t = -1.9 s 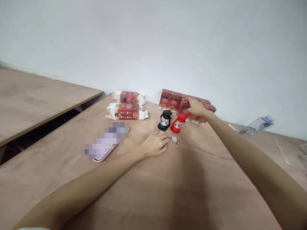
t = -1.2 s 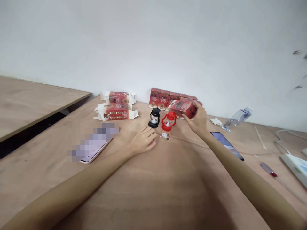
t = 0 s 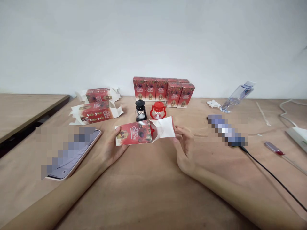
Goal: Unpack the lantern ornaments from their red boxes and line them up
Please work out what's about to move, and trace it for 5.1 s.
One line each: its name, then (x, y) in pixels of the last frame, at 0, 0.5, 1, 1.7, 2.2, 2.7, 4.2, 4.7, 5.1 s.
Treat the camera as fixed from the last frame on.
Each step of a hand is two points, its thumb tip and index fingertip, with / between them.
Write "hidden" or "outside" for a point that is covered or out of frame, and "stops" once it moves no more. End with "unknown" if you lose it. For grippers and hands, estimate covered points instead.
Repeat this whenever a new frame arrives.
red lantern box: (137, 134) (143, 139) (148, 137) (131, 121) (135, 128) (146, 145) (161, 138) (158, 153) (162, 154)
red lantern ornament: hidden hidden hidden (199, 115) (186, 118) stops
left hand: (123, 126)/(127, 125) (128, 136)/(130, 126) (132, 145)/(132, 126) (119, 123)/(130, 124) (120, 124)/(133, 127) (128, 139)/(138, 129) (135, 158)/(136, 134) (147, 164)/(150, 143) (132, 165)/(152, 140)
right hand: (175, 140)/(174, 129) (163, 140)/(160, 141) (165, 137)/(164, 141) (214, 98)/(214, 100) (192, 104)/(192, 107) unknown

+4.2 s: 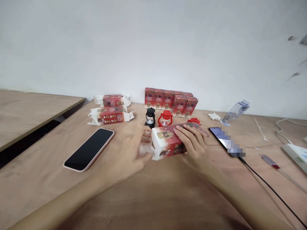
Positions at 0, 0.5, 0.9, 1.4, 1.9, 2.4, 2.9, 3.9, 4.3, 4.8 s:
red lantern box: (170, 141) (166, 154) (172, 154) (174, 128) (110, 101) (113, 110) stops
red lantern ornament: (193, 123) (193, 123) (193, 123) (193, 123) (193, 123) (189, 130) (192, 127) (158, 140) (159, 147) (160, 149)
thin wire lantern handle: hidden hidden hidden hidden hidden hidden hidden (174, 139) (175, 144) (176, 146)
left hand: (151, 153)/(153, 134) (160, 160)/(163, 143) (150, 158)/(167, 139) (127, 139)/(134, 119) (124, 135)/(111, 105) (136, 141)/(139, 131) (146, 151)/(150, 143) (154, 147)/(148, 140) (150, 145)/(147, 145) (151, 149)/(148, 147)
right hand: (184, 145)/(174, 131) (186, 155)/(170, 133) (198, 152)/(175, 132) (199, 129)/(181, 120) (118, 95)/(114, 85) (179, 112)/(180, 107) (192, 123)/(194, 124) (171, 144)/(175, 152) (177, 137)/(176, 146) (178, 138)/(178, 146)

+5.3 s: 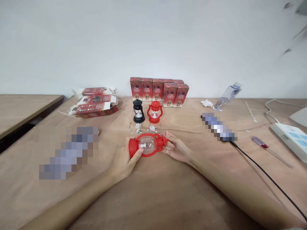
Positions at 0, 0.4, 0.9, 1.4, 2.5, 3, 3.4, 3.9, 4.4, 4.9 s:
red lantern ornament: (147, 146) (138, 137) (137, 146) (137, 157) (140, 149) (141, 150) (141, 152) (138, 153) (139, 153) (138, 151)
thin wire lantern handle: (166, 141) (172, 125) (166, 127) stops
small white battery cover: hidden hidden (125, 149) (146, 165) (147, 149) (148, 150) (148, 152) hidden hidden hidden
left hand: (140, 146)/(138, 143) (132, 138)/(132, 141) (138, 148)/(127, 138) (146, 163)/(148, 157) (139, 149)/(144, 141) (142, 152)/(145, 141) (144, 154)/(146, 142) (141, 152)/(147, 146) (141, 152)/(146, 145) (141, 151)/(145, 143)
right hand: (164, 133)/(168, 140) (179, 121)/(176, 129) (168, 129)/(168, 125) (151, 172)/(150, 165) (173, 125)/(174, 128) (154, 152)/(154, 152) (151, 152)/(151, 154) (149, 154)/(152, 156) (151, 152)/(152, 156) (151, 151)/(152, 155)

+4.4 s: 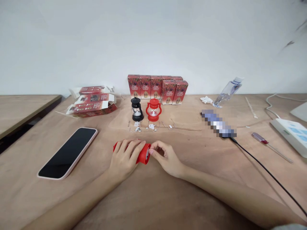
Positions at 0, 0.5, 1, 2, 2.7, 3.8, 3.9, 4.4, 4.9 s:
small white battery cover: hidden hidden hidden (148, 151) (170, 121) stops
right hand: (150, 150)/(151, 154) (150, 149)/(151, 153) (149, 150)/(151, 153) (152, 146)/(154, 152) (167, 126)/(169, 128) (147, 154)/(150, 156) stops

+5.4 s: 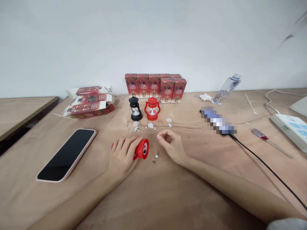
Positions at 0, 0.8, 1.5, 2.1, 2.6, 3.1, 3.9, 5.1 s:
red lantern ornament: (138, 149) (138, 148) (138, 145) (137, 146) (133, 149) (135, 152) (179, 103) (164, 106)
left hand: (139, 148)/(142, 139) (137, 148)/(141, 138) (136, 147)/(138, 137) (137, 147)/(137, 138) (136, 150)/(134, 139) (138, 153)/(136, 140) (144, 158)/(154, 151) (147, 161)/(150, 162)
right hand: (158, 137)/(158, 139) (220, 170)/(209, 156) (136, 196)/(139, 186) (153, 185)/(164, 181) (156, 193)/(168, 187) (164, 115)/(168, 123) (176, 100)/(176, 100) (166, 129)/(161, 133)

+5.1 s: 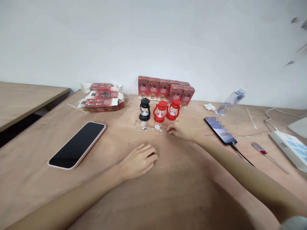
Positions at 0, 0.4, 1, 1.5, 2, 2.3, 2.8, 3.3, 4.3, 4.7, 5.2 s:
red lantern box: (176, 94) (176, 94) (176, 94) (176, 94) (176, 94) (176, 94) (176, 94) (176, 94) (206, 68) (161, 143) (152, 140)
left hand: (154, 159)/(156, 161) (153, 159)/(156, 161) (153, 159)/(154, 161) (158, 172)/(166, 153) (158, 172)/(166, 153) (158, 172)/(166, 153) (158, 172)/(167, 153) (158, 172)/(167, 153) (158, 172)/(166, 152) (150, 145)/(151, 133) (140, 134)/(143, 131)
right hand: (172, 132)/(167, 135) (172, 133)/(168, 134) (173, 133)/(169, 135) (170, 132)/(169, 134) (175, 130)/(174, 132) (177, 126)/(176, 128) (175, 132)/(176, 123) (192, 101)/(192, 93) (208, 77)/(223, 54) (178, 143)/(177, 132) (185, 135)/(178, 131)

